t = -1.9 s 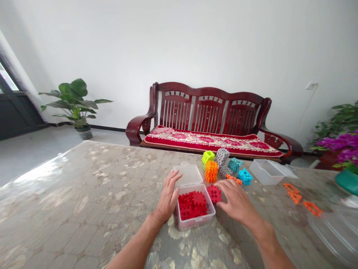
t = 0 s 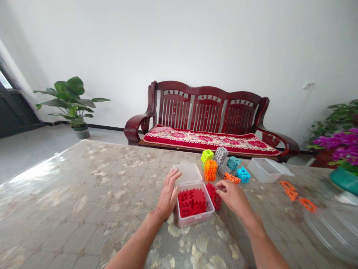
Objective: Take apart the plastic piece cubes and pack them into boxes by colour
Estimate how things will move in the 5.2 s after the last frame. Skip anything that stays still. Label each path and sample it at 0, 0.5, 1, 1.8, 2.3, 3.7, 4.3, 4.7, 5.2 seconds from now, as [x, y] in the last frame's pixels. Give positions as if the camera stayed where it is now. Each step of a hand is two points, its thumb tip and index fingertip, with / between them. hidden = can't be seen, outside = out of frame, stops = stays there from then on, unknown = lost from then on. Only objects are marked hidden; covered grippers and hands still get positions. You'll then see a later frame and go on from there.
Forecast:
red square plastic piece: [214, 195] [215, 196] [212, 189] [190, 201] hidden hidden hidden hidden hidden
red square plastic piece: hidden hidden hidden hidden [212, 191] [198, 198] hidden hidden hidden
red square plastic piece: hidden hidden hidden hidden hidden hidden [211, 190] [212, 186] [198, 196]
right hand: [218, 191]/[215, 189] [219, 206]/[217, 194] [218, 196]/[211, 182] [197, 203]/[186, 209] [217, 188]/[212, 180] [208, 201]/[196, 201] [214, 197]/[213, 183] [217, 189]/[215, 178] [209, 195]/[197, 188]

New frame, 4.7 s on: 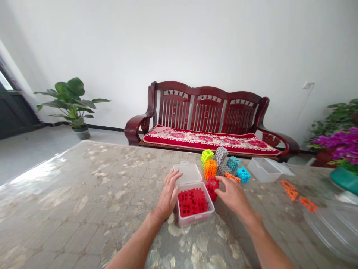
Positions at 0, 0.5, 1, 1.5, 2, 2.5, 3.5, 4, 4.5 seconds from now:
red square plastic piece: [212, 186] [198, 195] hidden hidden hidden hidden hidden hidden hidden
red plastic frame piece: hidden hidden [212, 193] [211, 189] [197, 187] [192, 199] hidden hidden hidden
right hand: [217, 189]/[215, 178] [209, 195]/[197, 187] [211, 186]/[205, 186] [212, 192]/[210, 186] [204, 194]/[198, 180] [192, 200]/[187, 202] [217, 193]/[211, 182] [206, 194]/[204, 186] unknown

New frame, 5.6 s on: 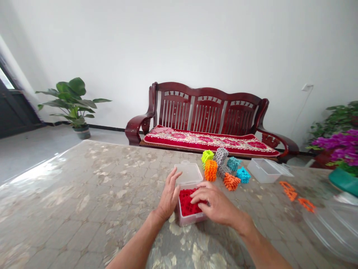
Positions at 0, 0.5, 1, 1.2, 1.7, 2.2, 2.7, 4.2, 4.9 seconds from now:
small clear box with hinged lid: [191, 206] [191, 206] [191, 206] [191, 206] [191, 206] [191, 206] [199, 204] [201, 208] [189, 165]
red plastic frame piece: hidden [212, 193] [213, 191] [211, 183] [202, 198] hidden hidden hidden hidden
left hand: [179, 186]/[182, 174] [178, 186]/[182, 174] [178, 186]/[182, 175] [178, 186]/[182, 174] [176, 180]/[169, 167] [176, 179]/[171, 168] [170, 172]/[177, 165] [199, 217]/[201, 195] [184, 167]/[188, 161]
right hand: [201, 205]/[190, 205] [216, 191]/[212, 183] [213, 194]/[211, 184] [216, 191]/[212, 178] [211, 203]/[201, 198] [205, 204]/[196, 198] [220, 190]/[215, 184] [199, 217]/[196, 188] [209, 212]/[202, 205]

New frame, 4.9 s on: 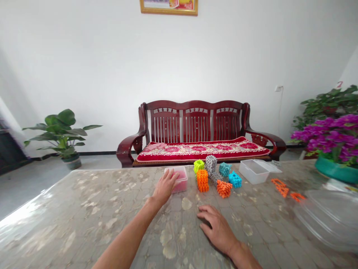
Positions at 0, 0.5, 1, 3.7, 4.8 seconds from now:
small clear box with hinged lid: [177, 179] [177, 168] stops
stack of clear plastic containers: [329, 221] [329, 221] [329, 221] [341, 219] [252, 210]
left hand: [175, 182]/[179, 174] [177, 169]/[179, 164] [176, 171]/[179, 163] [181, 208]/[183, 198] [218, 192]/[221, 188]
right hand: [204, 225]/[197, 219] [204, 226]/[196, 220] [205, 224]/[197, 218] [284, 210]/[277, 208] [282, 246]/[286, 230]

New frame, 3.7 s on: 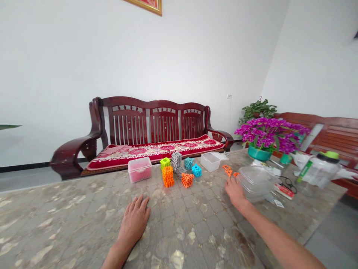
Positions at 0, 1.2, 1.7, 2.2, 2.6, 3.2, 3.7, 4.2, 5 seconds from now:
stack of clear plastic containers: [255, 184] [206, 192] [212, 184] [211, 187] stops
clear plastic container: hidden hidden hidden hidden [216, 177] [159, 200] [154, 205] [156, 202] [157, 202]
clear plastic lid: hidden hidden hidden hidden [218, 170] [160, 192] [155, 196] [158, 194] [157, 194]
left hand: [145, 209]/[147, 199] [180, 184]/[183, 180] [198, 193]/[196, 184] [206, 203]/[204, 193] [161, 207]/[166, 198] [134, 205]/[135, 190] [141, 207]/[148, 196] [147, 214]/[155, 206] [150, 212]/[155, 194]
right hand: [228, 187]/[224, 187] [224, 213]/[228, 200] [226, 181]/[219, 182] unknown

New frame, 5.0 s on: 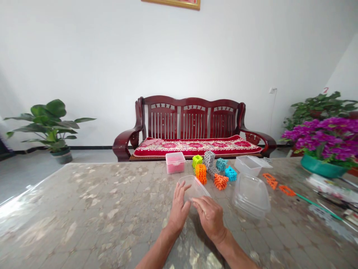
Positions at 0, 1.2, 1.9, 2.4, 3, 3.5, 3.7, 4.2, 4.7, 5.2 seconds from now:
clear plastic container: [194, 197] [195, 198] [193, 196] [182, 196] [181, 196] [182, 196] [181, 196] [184, 195] [185, 198] [188, 199]
clear plastic lid: [194, 189] [254, 188] stops
left hand: [186, 204]/[190, 188] [178, 189]/[182, 191] [180, 186]/[181, 176] [170, 187]/[173, 180] [169, 187]/[171, 181] [171, 188]/[173, 182] [171, 188]/[173, 183] [170, 192]/[174, 184] [175, 189]/[179, 182] [178, 191]/[181, 184]
right hand: [196, 202]/[191, 200] [242, 194]/[239, 191] [216, 198]/[215, 185] [194, 191]/[195, 182] [196, 190]/[195, 182] [197, 191]/[196, 182] [195, 191]/[195, 182] [204, 186]/[200, 180] [202, 173]/[202, 160] [201, 175]/[198, 161]

